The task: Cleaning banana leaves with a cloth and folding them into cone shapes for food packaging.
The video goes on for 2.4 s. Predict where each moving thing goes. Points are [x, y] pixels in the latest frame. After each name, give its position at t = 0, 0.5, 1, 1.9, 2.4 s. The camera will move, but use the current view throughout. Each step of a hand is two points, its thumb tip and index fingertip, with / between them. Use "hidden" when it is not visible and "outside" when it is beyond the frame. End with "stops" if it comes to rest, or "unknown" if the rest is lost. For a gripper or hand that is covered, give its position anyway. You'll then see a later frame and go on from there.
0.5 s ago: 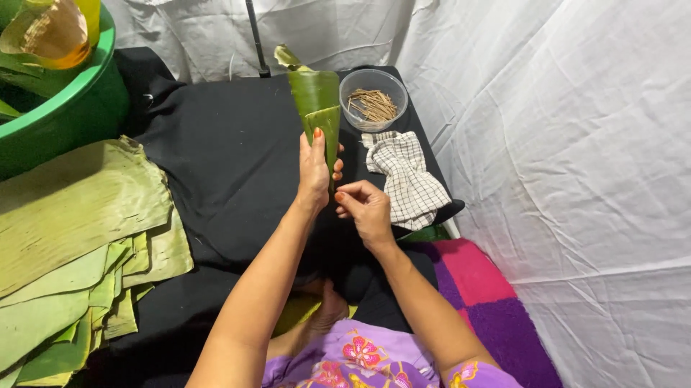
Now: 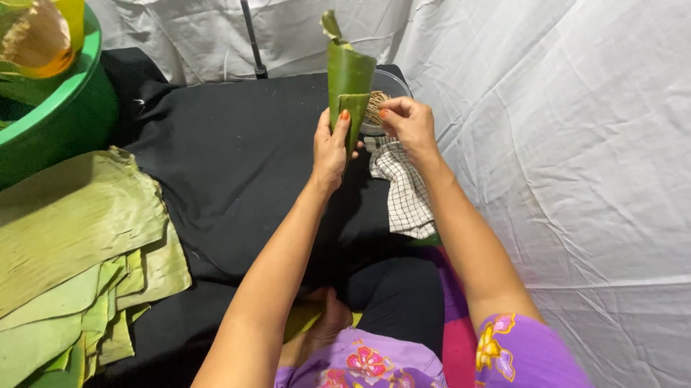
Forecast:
rolled banana leaf cone: [349, 92] [333, 83] [317, 86] stops
left hand: [345, 112]/[343, 106] [325, 106]/[314, 88] [309, 106]/[302, 91] stops
right hand: [380, 112]/[380, 106] [378, 89]/[381, 61] [367, 112]/[360, 103] [384, 102]/[383, 102] [386, 89]/[387, 91]

